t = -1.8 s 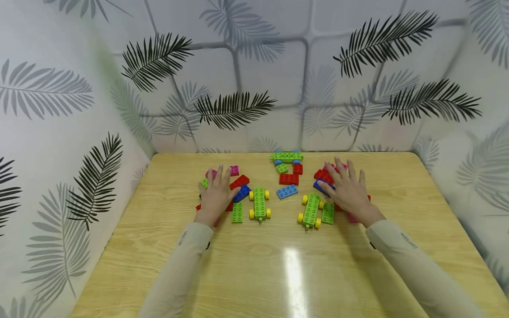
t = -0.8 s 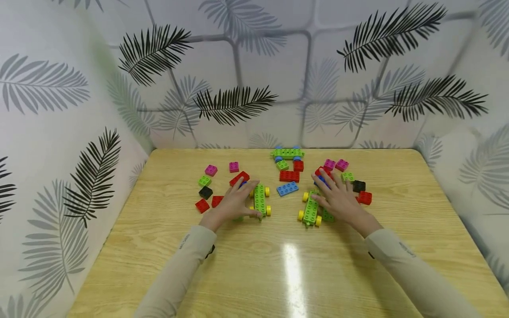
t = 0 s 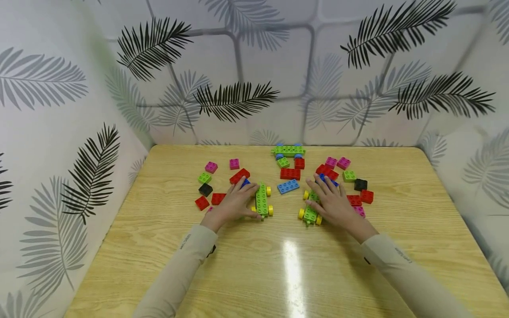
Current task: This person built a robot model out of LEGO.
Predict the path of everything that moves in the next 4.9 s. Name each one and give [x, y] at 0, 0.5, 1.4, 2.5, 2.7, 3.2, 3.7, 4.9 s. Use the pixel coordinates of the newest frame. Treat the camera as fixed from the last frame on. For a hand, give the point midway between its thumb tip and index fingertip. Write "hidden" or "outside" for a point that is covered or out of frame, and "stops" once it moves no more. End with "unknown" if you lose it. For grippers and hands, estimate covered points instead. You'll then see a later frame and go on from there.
green LEGO car base with yellow wheels: [262, 201] [264, 205] [268, 217] [272, 230] [273, 231] [273, 234] [274, 237] [273, 238]
left hand: [262, 198] [264, 201] [267, 211] [271, 224] [271, 226] [272, 229] [272, 231] [238, 214]

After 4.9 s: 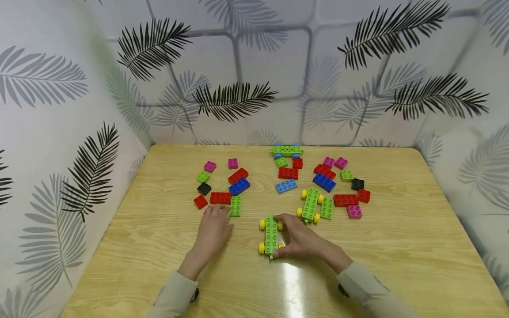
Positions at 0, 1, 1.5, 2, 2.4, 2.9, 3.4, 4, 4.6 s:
small pink LEGO brick: [208, 211] [212, 212] [228, 212] [252, 214] [266, 221] [271, 226] stops
left hand: [236, 213] [219, 206] [234, 207] [256, 209] [270, 217] [274, 220] stops

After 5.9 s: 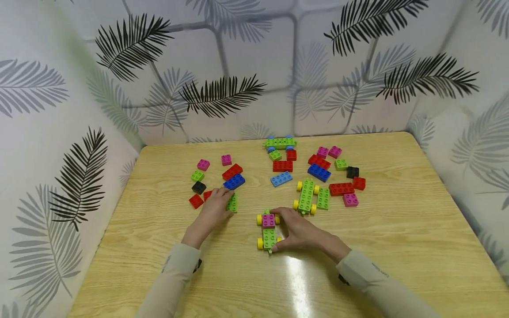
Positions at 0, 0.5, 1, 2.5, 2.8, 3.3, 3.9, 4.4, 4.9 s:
flat green LEGO plate: [231, 202] [235, 207] [251, 204] [268, 220] stops
left hand: [238, 199] [243, 204] [256, 201] [273, 215] stops

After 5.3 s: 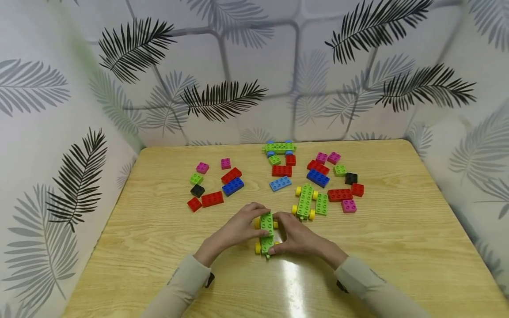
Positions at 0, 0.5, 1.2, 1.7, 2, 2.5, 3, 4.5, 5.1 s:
small red LEGO brick: [194, 204] [194, 204] [194, 204] [194, 204] [194, 204] [194, 204] [194, 204] [191, 204] [237, 205]
left hand: [270, 217] [270, 218] [270, 218] [270, 218] [271, 218] [271, 218] [256, 207] [199, 200] [242, 202]

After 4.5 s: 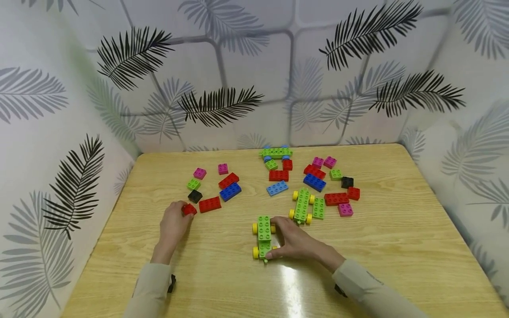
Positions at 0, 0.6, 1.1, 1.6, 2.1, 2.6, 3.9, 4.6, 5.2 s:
small red LEGO brick: [188, 209] [234, 210] [257, 216] [262, 219] stops
left hand: [197, 205] [239, 207] [261, 213] [266, 216] stops

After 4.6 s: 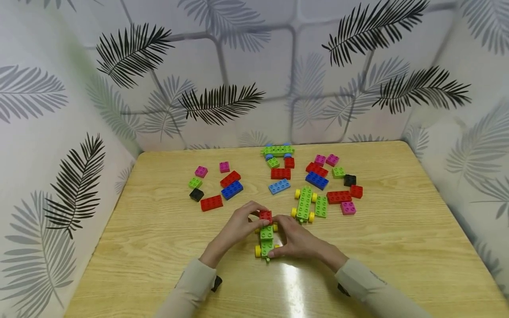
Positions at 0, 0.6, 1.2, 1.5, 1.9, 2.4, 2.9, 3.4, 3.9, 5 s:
green LEGO car base with yellow wheels: [266, 241] [266, 241] [267, 241] [267, 240] [262, 237] [256, 231] [251, 222] [249, 213] [246, 205] [242, 195]
flat green LEGO plate: [266, 229] [266, 229] [266, 228] [266, 227] [262, 225] [255, 219] [250, 210] [247, 200] [244, 194] hidden
small red LEGO brick: [266, 216] [266, 217] [266, 216] [266, 216] [261, 213] [254, 207] [248, 199] [245, 190] [243, 184] [244, 182]
left hand: [269, 212] [269, 212] [270, 212] [270, 212] [266, 209] [260, 204] [254, 195] [251, 186] [249, 179] [274, 194]
right hand: [268, 230] [268, 230] [268, 230] [268, 230] [269, 225] [276, 228] [298, 204] [304, 196] [303, 196] [301, 203]

